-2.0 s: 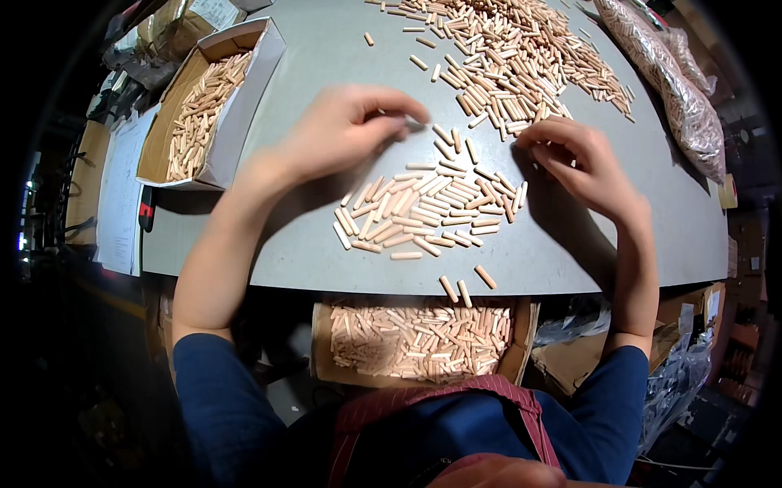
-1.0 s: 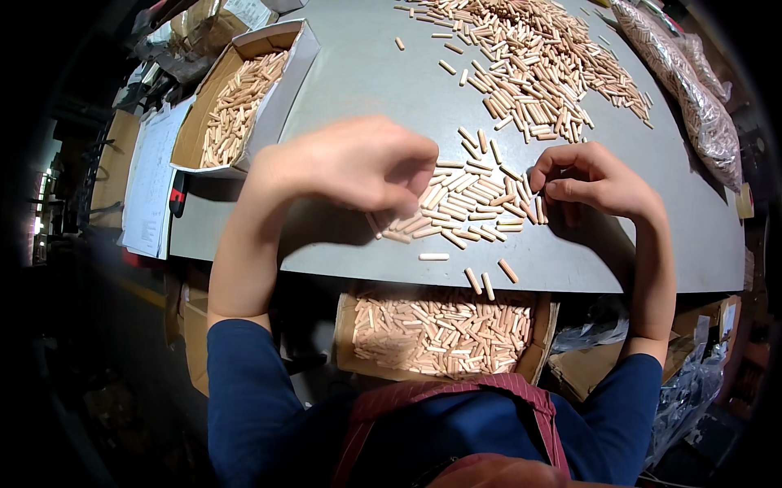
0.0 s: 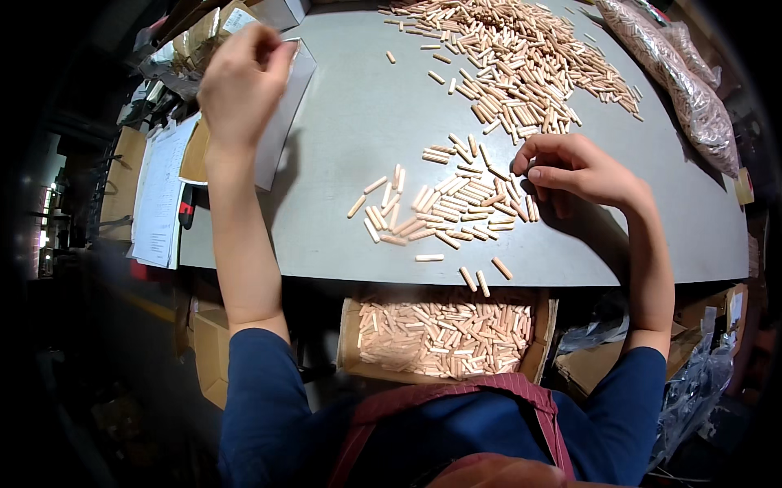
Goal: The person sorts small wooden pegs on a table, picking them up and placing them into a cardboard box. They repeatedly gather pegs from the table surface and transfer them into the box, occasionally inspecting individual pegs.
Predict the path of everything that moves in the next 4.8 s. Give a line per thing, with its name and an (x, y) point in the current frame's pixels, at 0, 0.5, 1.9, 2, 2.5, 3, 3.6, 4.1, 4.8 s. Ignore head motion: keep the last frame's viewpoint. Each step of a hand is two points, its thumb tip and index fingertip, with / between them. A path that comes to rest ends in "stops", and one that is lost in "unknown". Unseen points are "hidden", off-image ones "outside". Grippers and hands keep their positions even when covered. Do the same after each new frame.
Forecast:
bunch of wooden pegs: (452, 204) (452, 204) (452, 204) (452, 204) (452, 204) (462, 214) (468, 244) hidden hidden
left hand: (291, 48)/(280, 48) (425, 128)/(440, 111) (399, 125)/(412, 121) (405, 135)/(423, 122) (406, 148)/(411, 158) (442, 170)/(456, 177) (453, 229)/(468, 222) (432, 152)/(439, 144) (477, 287)/(487, 290)
right hand: (530, 174)/(520, 173) (518, 146)/(499, 131) (534, 155)/(517, 144) (528, 158)/(511, 140) (529, 178)/(505, 170) (524, 199)/(504, 207) (510, 221)/(479, 200) (503, 186)/(491, 187) (513, 167)/(499, 162)

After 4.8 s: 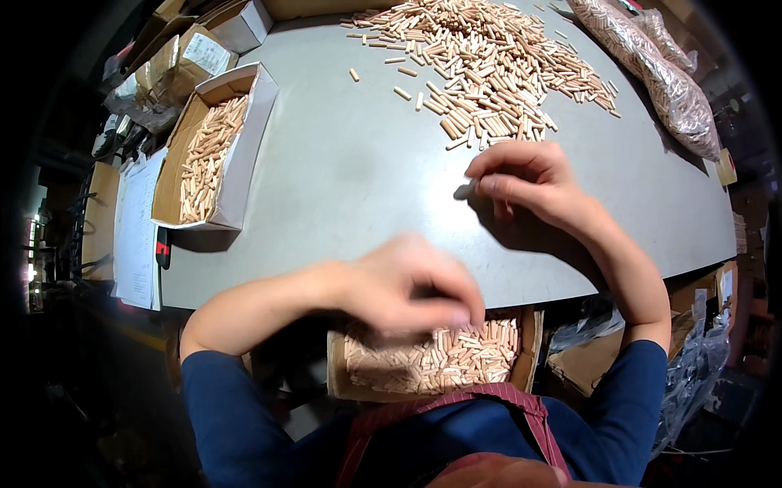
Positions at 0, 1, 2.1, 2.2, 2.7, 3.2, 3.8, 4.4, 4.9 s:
bunch of wooden pegs: (483, 122) (468, 110) (478, 114) (479, 112) (435, 140) (434, 171) (457, 173) (462, 182) (456, 186)
left hand: (458, 313)/(468, 314) (410, 163)/(418, 135) (283, 66)/(312, 72) (208, 79)/(229, 64) (401, 134)/(390, 93) (431, 202)/(408, 116) (421, 175)/(399, 101) (436, 214)/(440, 135) (371, 128)/(378, 121)
right hand: (487, 183)/(472, 179) (480, 150)/(470, 141) (507, 108)/(500, 78) (514, 94)/(515, 67) (453, 210)/(433, 131) (449, 237)/(434, 149) (510, 112)/(514, 70) (482, 142)/(473, 102) (542, 138)/(533, 130)

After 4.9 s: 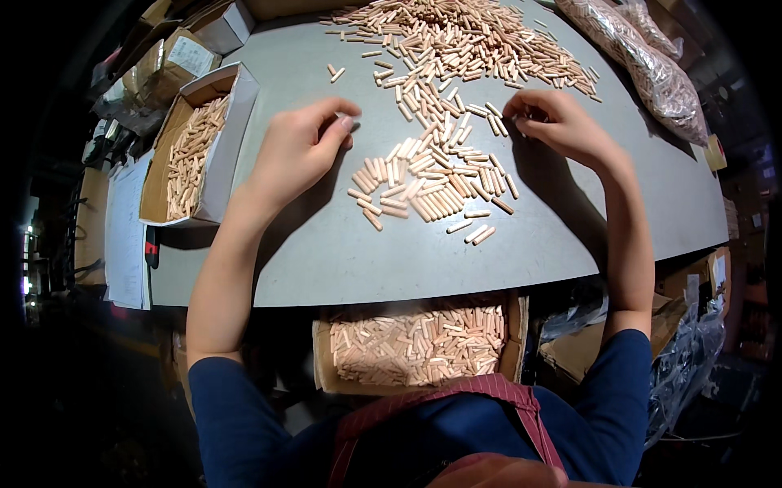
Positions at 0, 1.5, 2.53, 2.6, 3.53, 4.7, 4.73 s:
bunch of wooden pegs: (434, 174) (422, 184) (423, 195) (423, 195) (423, 195) (437, 224) (437, 225)
left hand: (348, 121)/(355, 115) (379, 146)/(392, 131) (307, 82)/(321, 81) (347, 111)/(355, 102) (364, 167)/(365, 183) (388, 182)/(416, 169) (383, 178)/(411, 167)
right hand: (520, 124)/(510, 117) (456, 147)/(458, 141) (489, 117)/(474, 105) (485, 123)/(467, 113) (516, 200)/(510, 193) (473, 189)/(441, 170) (476, 186)/(445, 169)

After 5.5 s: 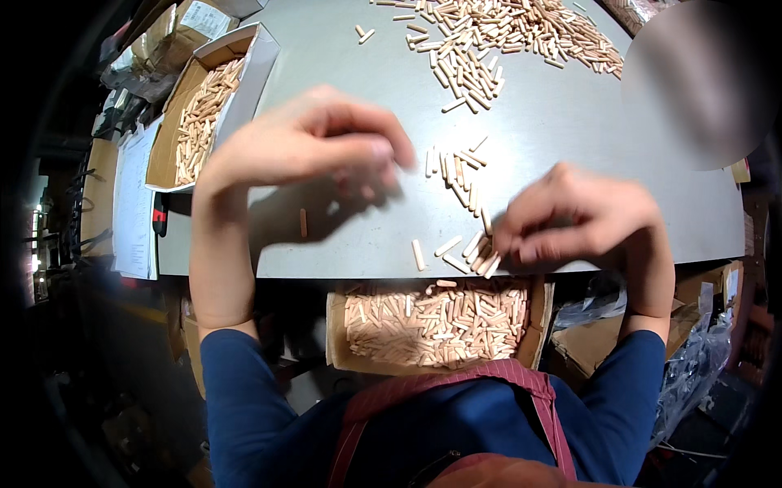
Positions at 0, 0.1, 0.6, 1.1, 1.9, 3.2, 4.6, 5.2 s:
bunch of wooden pegs: (464, 207) (466, 202) (466, 202) (462, 230) hidden hidden hidden hidden
bunch of wooden pegs: hidden hidden (465, 68) (465, 68) (465, 68) (481, 112) (452, 107) (421, 116)
left hand: (386, 155)/(398, 165) (340, 123)/(331, 132) (300, 188)/(289, 170) (314, 222)/(305, 180) (459, 303)/(479, 309) (463, 98)/(476, 68) (426, 131)/(440, 73) (355, 36)/(390, 38)
right hand: (530, 249)/(503, 246) (518, 190)/(497, 190) (509, 114)/(495, 113) (448, 190)/(413, 151) (524, 74)/(498, 94) (508, 97)/(495, 86) (468, 201)/(456, 106) (471, 217)/(449, 119)

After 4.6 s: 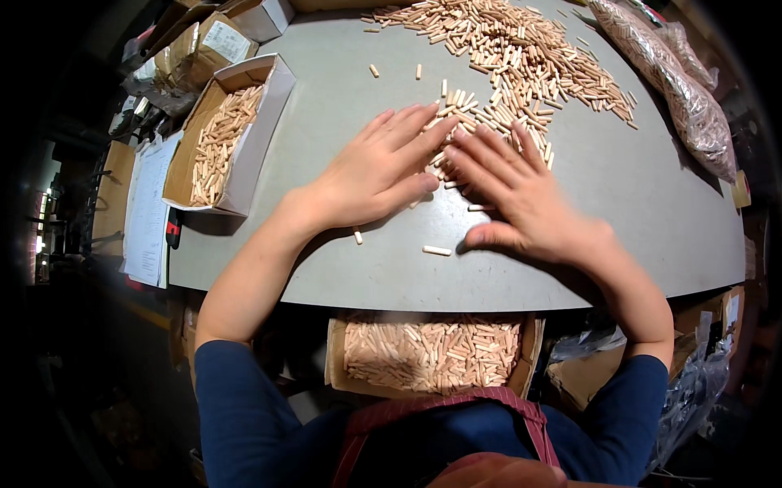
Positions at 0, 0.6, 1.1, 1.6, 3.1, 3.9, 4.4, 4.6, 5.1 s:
bunch of wooden pegs: (452, 152) (420, 162) (407, 196) stops
left hand: (429, 172)/(445, 116) (367, 79)/(400, 78) (357, 81)/(390, 80) (392, 123)/(405, 116) (411, 140)/(410, 109) (406, 155)/(409, 137) (407, 170)/(401, 163) (409, 163)/(403, 158) (418, 171)/(421, 164)
right hand: (465, 240)/(457, 148) (467, 255)/(451, 161) (508, 164)/(495, 120) (527, 143)/(511, 125) (516, 304)/(476, 293) (492, 246)/(457, 210) (488, 245)/(465, 219) (486, 243)/(466, 220) (484, 239)/(463, 219)

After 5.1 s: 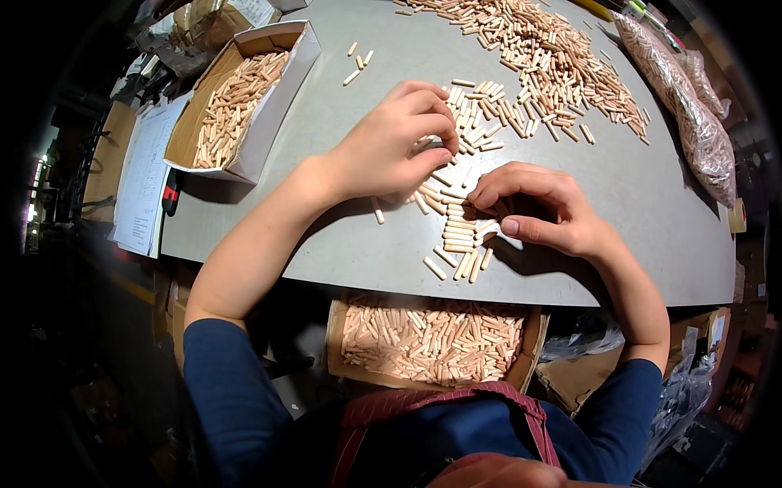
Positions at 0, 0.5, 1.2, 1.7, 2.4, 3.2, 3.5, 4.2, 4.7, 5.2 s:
left hand: (442, 157)/(447, 150) (422, 105)/(428, 101) (380, 74)/(377, 48) (415, 80)/(437, 80) (403, 173)/(400, 150) (400, 169)/(375, 154) (392, 175)/(370, 162) (300, 44)/(293, 40) (366, 126)/(356, 120) (365, 123)/(357, 119)
right hand: (506, 230)/(486, 208) (505, 224)/(485, 206) (505, 183)/(486, 150) (510, 185)/(491, 170) (512, 194)/(494, 181) (512, 193)/(494, 184) (513, 195)/(492, 187) (504, 192)/(489, 182) (503, 200)/(494, 188) (509, 201)/(496, 188)

